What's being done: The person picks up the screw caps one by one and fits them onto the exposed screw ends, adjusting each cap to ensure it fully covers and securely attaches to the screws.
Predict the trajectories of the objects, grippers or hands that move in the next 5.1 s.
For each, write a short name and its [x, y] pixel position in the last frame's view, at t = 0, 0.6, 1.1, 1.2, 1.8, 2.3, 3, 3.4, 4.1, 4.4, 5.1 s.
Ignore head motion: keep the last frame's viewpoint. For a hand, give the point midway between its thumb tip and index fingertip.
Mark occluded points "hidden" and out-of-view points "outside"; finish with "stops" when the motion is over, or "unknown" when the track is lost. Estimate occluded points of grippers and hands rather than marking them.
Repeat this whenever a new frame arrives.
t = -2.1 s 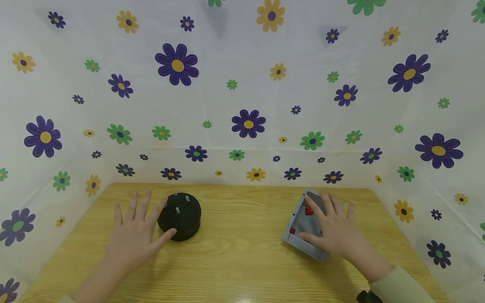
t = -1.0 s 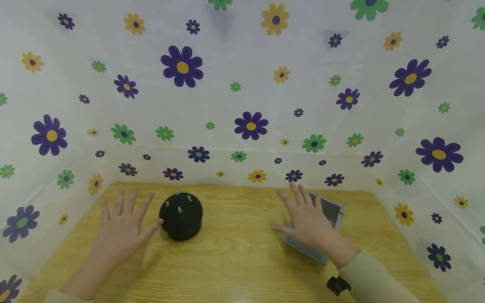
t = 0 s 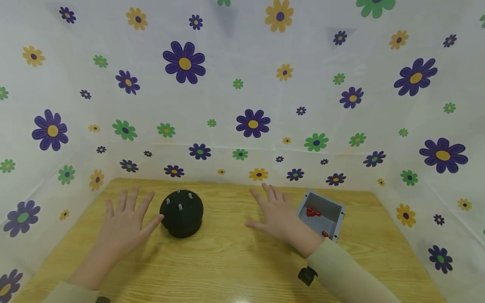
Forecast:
black round base with four screws: [182, 214] [182, 214] [182, 214] [182, 214] [182, 214] [181, 213] [182, 213] [182, 213] [187, 217] [189, 220] [197, 223]
left hand: [157, 200] [160, 199] [163, 201] [164, 202] [167, 205] [167, 204] [167, 205] [167, 206] [171, 210] [173, 212] [179, 217]
right hand: [239, 201] [217, 200] [206, 198] [204, 199] [195, 203] [192, 203] [192, 202] [192, 203] [196, 207] [198, 209] [205, 213]

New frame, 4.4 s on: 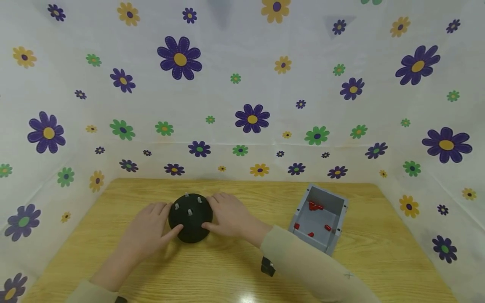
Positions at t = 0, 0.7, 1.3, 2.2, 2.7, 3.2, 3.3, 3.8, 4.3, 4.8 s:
black round base with four screws: [190, 218] [199, 222] [203, 225] [209, 228] stops
left hand: [174, 211] [181, 215] [185, 220] [191, 223] [191, 222] [192, 217] [192, 216] [197, 208] [208, 204] [220, 203]
right hand: [200, 207] [207, 211] [212, 214] [217, 218] [219, 219] [224, 221] [226, 221] [237, 222] [248, 220] [257, 214]

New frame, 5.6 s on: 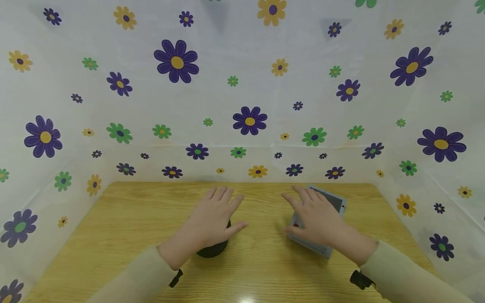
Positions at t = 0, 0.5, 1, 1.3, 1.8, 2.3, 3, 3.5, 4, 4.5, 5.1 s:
left hand: [238, 206] [246, 207] [254, 209] [257, 211] [262, 212] [269, 216] [278, 218] [284, 218] [286, 219] [284, 222] [281, 225]
right hand: [273, 207] [286, 204] [296, 204] [301, 205] [309, 207] [316, 210] [324, 213] [325, 215] unknown

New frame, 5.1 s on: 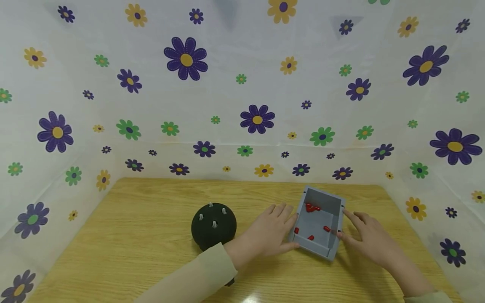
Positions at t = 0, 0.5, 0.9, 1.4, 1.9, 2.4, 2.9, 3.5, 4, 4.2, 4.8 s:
gray plastic bin of red screw caps: [317, 223] [315, 223] [312, 223] [309, 224] [306, 224] [302, 225] [299, 225] [296, 227] [291, 228] [290, 228] [286, 229]
left hand: [287, 224] [287, 225] [283, 227] [280, 227] [277, 228] [273, 230] [270, 234] [265, 236] [262, 239] unknown
right hand: [326, 217] [323, 217] [320, 218] [317, 218] [313, 217] [309, 216] [306, 215] [302, 216] [299, 216] [298, 216] [294, 217]

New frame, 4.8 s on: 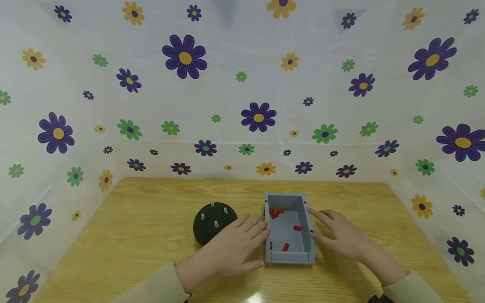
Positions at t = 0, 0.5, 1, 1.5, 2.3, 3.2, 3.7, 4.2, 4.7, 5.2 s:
left hand: [259, 240] [257, 240] [255, 241] [255, 237] [248, 221] [231, 212] [219, 210] [207, 207] stops

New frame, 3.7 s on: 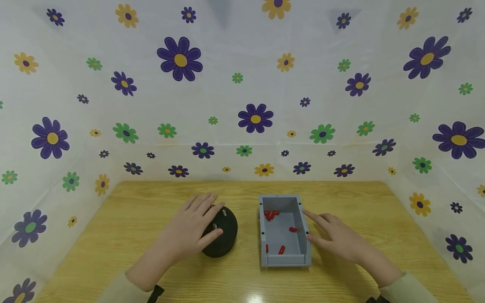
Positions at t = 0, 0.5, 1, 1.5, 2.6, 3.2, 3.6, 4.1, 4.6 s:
left hand: [217, 212] [205, 209] [202, 210] [202, 209] [200, 212] stops

